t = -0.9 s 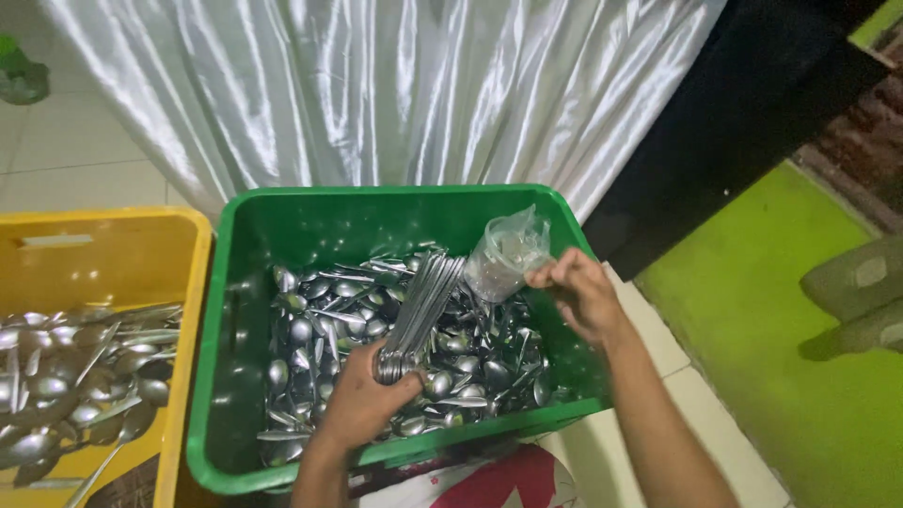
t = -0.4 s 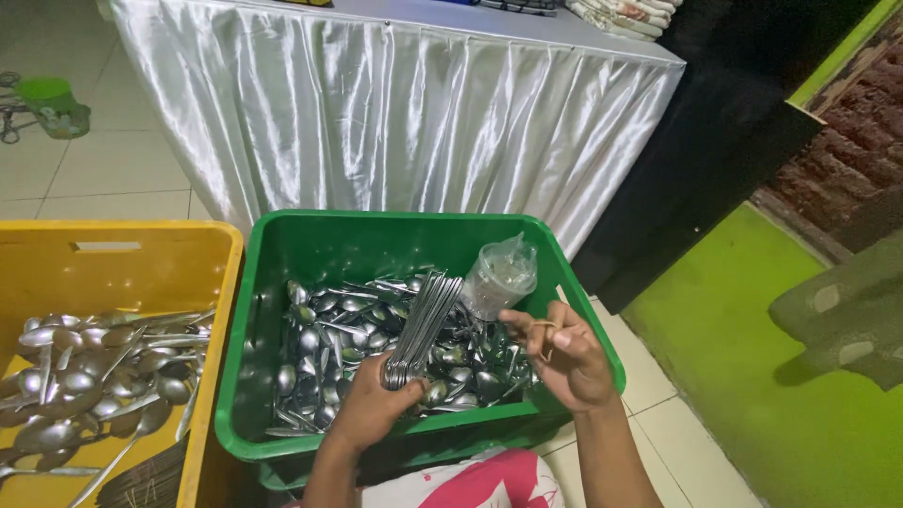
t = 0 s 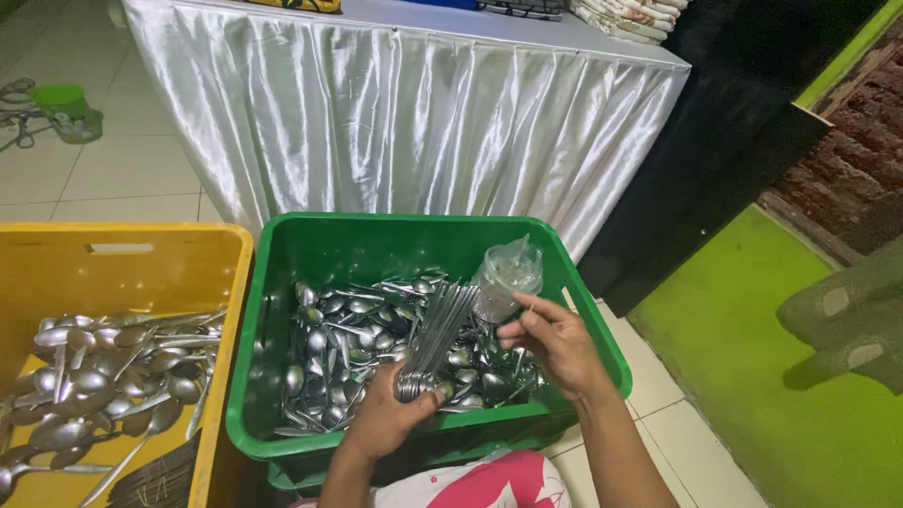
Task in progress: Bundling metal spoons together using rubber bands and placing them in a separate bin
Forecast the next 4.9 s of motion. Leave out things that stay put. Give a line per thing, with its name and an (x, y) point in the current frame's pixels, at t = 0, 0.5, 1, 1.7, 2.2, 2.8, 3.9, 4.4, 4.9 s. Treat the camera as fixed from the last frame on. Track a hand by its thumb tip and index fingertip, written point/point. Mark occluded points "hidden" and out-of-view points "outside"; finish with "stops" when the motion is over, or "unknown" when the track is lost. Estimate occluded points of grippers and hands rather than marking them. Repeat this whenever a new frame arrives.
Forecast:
stack of metal spoons: (435, 343) (469, 366) (519, 397) (385, 335) (448, 352) (460, 382) (405, 348) (438, 358) (468, 375)
tan rubber band: (528, 319) (482, 324) (495, 387) (487, 354) (477, 325) (461, 364) (420, 393) (478, 359) (461, 380)
left hand: (437, 399)/(414, 368) (457, 425)/(459, 407) (485, 455)/(467, 414) (415, 397)/(416, 384) (447, 417)/(435, 381) (463, 415)/(470, 408) (386, 341)/(421, 376) (439, 367)/(449, 367) (457, 389)/(460, 397)
right hand: (527, 319)/(513, 296) (486, 365)/(460, 305) (525, 341)/(501, 334) (599, 351)/(610, 302) (474, 350)/(456, 277) (459, 363)/(453, 357) (582, 480)/(592, 501) (514, 330)/(517, 293) (496, 334)/(483, 339)

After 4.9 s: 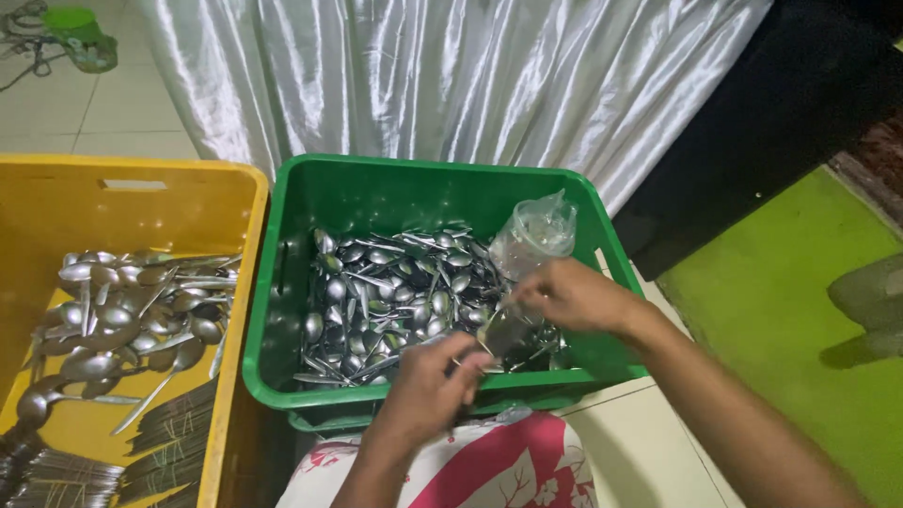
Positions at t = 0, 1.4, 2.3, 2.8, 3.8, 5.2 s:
stack of metal spoons: (497, 341) (481, 349) (474, 356) (475, 339) (479, 332) (395, 328)
tan rubber band: (488, 346) (484, 331) (493, 364) (493, 348) (486, 332) (441, 344)
left hand: (484, 356)/(486, 363) (485, 360)/(483, 372) (459, 336)/(479, 365) (461, 346)/(468, 354) (480, 348)/(470, 369) (240, 489)/(228, 406)
right hand: (530, 299)/(514, 304) (485, 310)/(472, 312) (573, 381)/(558, 391) (526, 343)/(514, 297) (498, 292)/(496, 259) (457, 370)/(447, 357)

